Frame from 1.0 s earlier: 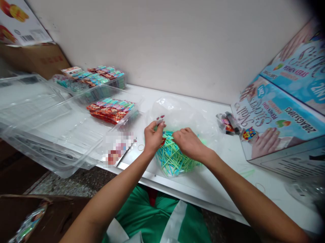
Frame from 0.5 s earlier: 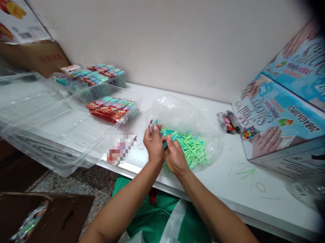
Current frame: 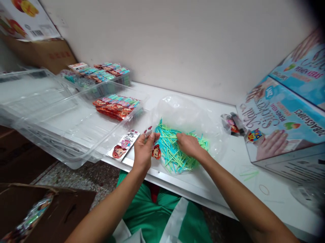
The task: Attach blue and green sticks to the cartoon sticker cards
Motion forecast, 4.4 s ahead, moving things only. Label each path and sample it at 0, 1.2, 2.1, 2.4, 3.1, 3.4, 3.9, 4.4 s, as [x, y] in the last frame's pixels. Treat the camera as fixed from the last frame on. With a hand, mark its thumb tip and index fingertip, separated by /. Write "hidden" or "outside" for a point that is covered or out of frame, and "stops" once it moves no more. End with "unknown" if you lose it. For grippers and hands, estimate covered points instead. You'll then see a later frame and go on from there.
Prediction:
cartoon girl sticker packet: [153, 142] [162, 164] [157, 156] [163, 156] [157, 154] [155, 155] [164, 158] [168, 162]
bunch of blue and green sticks: [178, 138] [171, 141] [171, 152] [171, 153] [171, 153] [170, 155] [169, 156] [172, 160]
left hand: [155, 134]/[156, 133] [167, 144]/[169, 145] [164, 154]/[166, 154] [164, 157]/[166, 156] [165, 156]/[160, 161] [165, 156]/[162, 159] [161, 159]/[165, 152] [168, 163]/[168, 163]
right hand: [178, 141]/[178, 140] [174, 148]/[178, 149] [175, 158]/[179, 160] [176, 160]/[178, 158] [171, 162]/[183, 164] [171, 163]/[184, 166] [175, 163]/[170, 153] [174, 165]/[166, 156]

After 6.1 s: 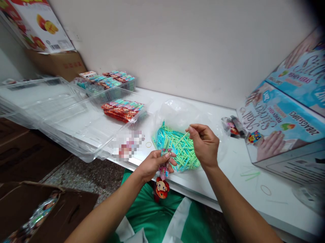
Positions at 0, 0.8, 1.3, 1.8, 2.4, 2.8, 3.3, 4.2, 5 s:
cartoon girl sticker packet: [164, 175] [164, 177] [164, 178] [163, 179] [163, 180] [163, 182] [165, 182] [164, 182] [163, 173]
bunch of blue and green sticks: [166, 150] [169, 150] [168, 149] [169, 152] [168, 152] [169, 152] [170, 155] [171, 158] [168, 153]
left hand: [171, 154]/[176, 155] [173, 158]/[178, 160] [173, 159]/[178, 160] [174, 162]/[178, 162] [171, 159]/[177, 161] [173, 160]/[179, 163] [174, 161]/[182, 164] [173, 159]/[179, 166] [170, 157]/[175, 159]
right hand: [190, 130]/[188, 127] [177, 140]/[176, 136] [188, 132]/[186, 131] [182, 141]/[179, 139] [176, 149]/[175, 146] [175, 146]/[174, 148] [173, 151]/[172, 152] [173, 150]/[173, 152] [171, 152]/[171, 141]

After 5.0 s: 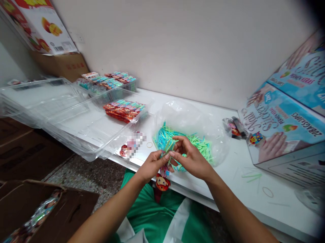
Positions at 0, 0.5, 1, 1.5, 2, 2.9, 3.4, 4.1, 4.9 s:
cartoon girl sticker packet: [164, 172] [162, 158] [162, 148] hidden hidden hidden hidden hidden hidden
cartoon girl sticker packet: [131, 146] [131, 146] [131, 146] [131, 146] [131, 146] [135, 141] [161, 166] [156, 165] [159, 131]
bunch of blue and green sticks: [169, 153] [163, 152] [163, 144] hidden hidden hidden hidden hidden hidden
left hand: [171, 156]/[176, 159] [169, 158]/[170, 148] [165, 151]/[166, 149] unknown
right hand: [172, 152]/[172, 141] [172, 150]/[173, 132] [172, 137]/[173, 121] [189, 131]/[188, 126] [183, 138]/[181, 137] [179, 155]/[175, 154] [163, 162]/[164, 165] [170, 143]/[173, 143] [183, 131]/[185, 133]

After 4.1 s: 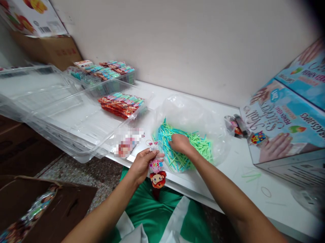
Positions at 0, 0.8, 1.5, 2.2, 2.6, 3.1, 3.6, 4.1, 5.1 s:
cartoon girl sticker packet: [156, 167] [159, 130] [175, 131] [173, 152] [174, 155] [169, 149] [171, 152] [176, 158] [169, 172]
bunch of blue and green sticks: hidden [182, 127] [196, 125] [189, 133] [183, 140] [182, 145] [179, 153] [180, 158] [174, 154]
left hand: [159, 151]/[159, 152] [163, 119]/[162, 121] [179, 121]/[177, 123] [180, 140]/[178, 142] [182, 146]/[182, 145] [177, 150]/[178, 150] [173, 153]/[174, 151] [174, 160]/[174, 162] [178, 157]/[181, 160]
right hand: [171, 142]/[173, 142] [185, 131]/[187, 132] [195, 121]/[191, 128] [186, 135]/[186, 141] [182, 141]/[186, 147] [185, 151]/[191, 156] [183, 157]/[187, 159] [184, 162]/[174, 143] [180, 149]/[181, 153]

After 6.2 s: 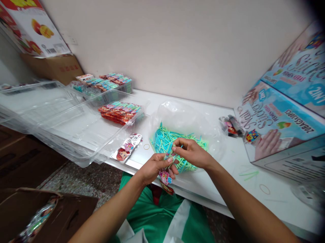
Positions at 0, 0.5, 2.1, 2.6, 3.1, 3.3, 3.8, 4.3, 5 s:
cartoon girl sticker packet: [167, 174] [166, 174] [158, 145] hidden hidden hidden hidden hidden hidden
cartoon girl sticker packet: [128, 147] [128, 147] [128, 147] [128, 147] [128, 147] [128, 147] [131, 143] [135, 140] [167, 170]
bunch of blue and green sticks: [172, 157] [171, 157] [159, 141] hidden hidden hidden hidden hidden hidden
clear plastic bag of sticks: [184, 138] [184, 138] [184, 138] [184, 138] [184, 138] [184, 138] [184, 138] [183, 138] [182, 131]
left hand: [173, 159]/[177, 164] [173, 160]/[177, 165] [158, 148]/[161, 148] unknown
right hand: [174, 148]/[174, 151] [174, 146]/[173, 150] [174, 138]/[175, 123] [183, 137]/[184, 127] [175, 141]/[171, 138] [176, 145]/[171, 143] [185, 152]/[181, 152] [193, 154]/[192, 154] [198, 151]/[197, 153]

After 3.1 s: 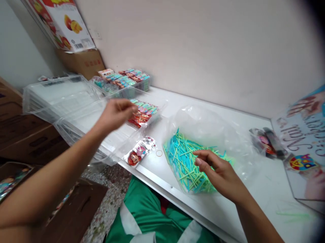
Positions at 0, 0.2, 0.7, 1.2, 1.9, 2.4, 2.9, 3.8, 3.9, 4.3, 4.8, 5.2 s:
cartoon girl sticker packet: [140, 152] [140, 152] [145, 148] [149, 148] [185, 197] [177, 206] [171, 193] [195, 138] [183, 145] [166, 157] [184, 151] [184, 152]
bunch of blue and green sticks: hidden hidden hidden hidden hidden hidden hidden [206, 149] [207, 154] [186, 154] [204, 153] [192, 160]
clear plastic bag of sticks: [205, 152] [205, 152] [205, 152] [205, 154] [208, 148] [210, 152] [215, 157] stops
left hand: [138, 110]/[138, 112] [155, 152]/[152, 147] [149, 152]/[148, 151] [151, 149]/[148, 148] [186, 201]/[182, 200] [186, 195]/[185, 192] [176, 177]/[172, 177] [198, 135]/[193, 136] [185, 134]/[179, 135] [167, 145]/[162, 145] [184, 144]/[180, 145] [187, 144]/[183, 145]
right hand: [198, 162]/[193, 155] [200, 169]/[194, 163] [210, 179]/[204, 175] [217, 177]/[214, 175] [226, 177]/[223, 177] [225, 185]/[222, 184] [210, 159]/[211, 159] [207, 157]/[204, 156] [206, 157]/[205, 158] [190, 159]/[188, 158] [206, 146]/[202, 149] [189, 166]/[188, 169]

